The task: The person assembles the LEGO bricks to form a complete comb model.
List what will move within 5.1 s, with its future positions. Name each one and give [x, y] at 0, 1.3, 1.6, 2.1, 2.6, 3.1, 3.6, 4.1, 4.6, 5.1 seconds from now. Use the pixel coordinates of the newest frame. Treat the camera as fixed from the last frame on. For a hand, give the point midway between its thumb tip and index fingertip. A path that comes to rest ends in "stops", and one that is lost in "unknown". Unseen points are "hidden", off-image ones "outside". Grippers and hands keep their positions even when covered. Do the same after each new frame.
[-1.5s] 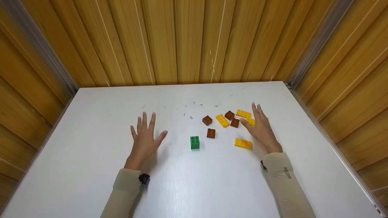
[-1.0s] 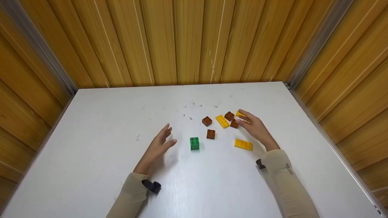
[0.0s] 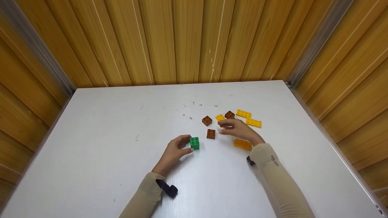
brown square brick: [211, 134] [211, 134] [210, 134] [210, 134] [210, 134] [208, 134] [205, 133] [202, 132] [199, 135] [196, 138]
right hand: [222, 129] [212, 136] [212, 136] [212, 136] [212, 136] [209, 136] [207, 135] [204, 135] [202, 138] [199, 141]

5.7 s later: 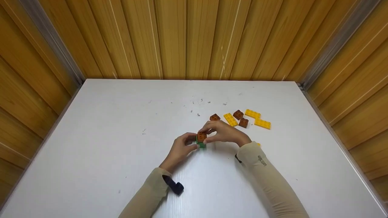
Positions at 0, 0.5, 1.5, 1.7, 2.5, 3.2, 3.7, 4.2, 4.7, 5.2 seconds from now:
right hand: [204, 140] [204, 140] [204, 141] [204, 141] [204, 141] [204, 141] [204, 139] [211, 132] [220, 126] [228, 122]

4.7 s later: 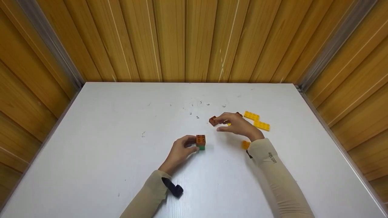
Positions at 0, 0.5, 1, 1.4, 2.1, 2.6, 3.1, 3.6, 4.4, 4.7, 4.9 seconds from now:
yellow rectangular plate: [229, 124] [229, 124] [229, 121] [229, 121] [229, 121] [227, 124] [226, 125] [225, 127] [223, 127] stops
right hand: [219, 128] [227, 124] [231, 122] [232, 121] [232, 123] [229, 125] [228, 128] [227, 129] [225, 129] [223, 129] [221, 129]

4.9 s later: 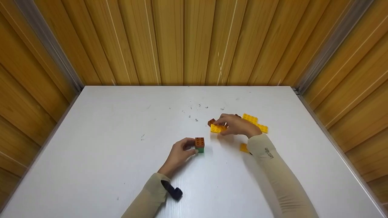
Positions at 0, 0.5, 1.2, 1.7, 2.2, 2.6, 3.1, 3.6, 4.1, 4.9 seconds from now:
yellow rectangular plate: [219, 129] [213, 131] [208, 135] [205, 138] stops
right hand: [220, 132] [214, 134] [209, 139] [207, 141] stops

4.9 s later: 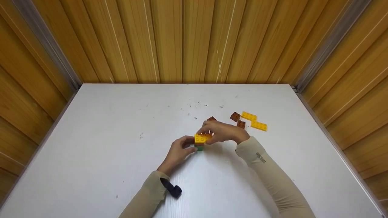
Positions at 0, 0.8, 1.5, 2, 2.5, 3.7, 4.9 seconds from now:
right hand: [205, 141] [208, 139] [221, 128] [232, 123] [239, 124] [242, 127] [238, 128]

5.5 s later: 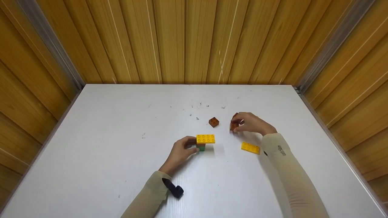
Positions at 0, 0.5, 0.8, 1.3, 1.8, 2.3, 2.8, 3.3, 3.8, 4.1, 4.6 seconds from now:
brown square brick: [234, 127] [228, 125] [225, 126] [219, 127] [215, 127] [212, 127] [209, 128] [205, 131] [203, 134] stops
right hand: [236, 129] [230, 129] [227, 130] [221, 130] [217, 130] [214, 131] [212, 132] [208, 134] [205, 138] stops

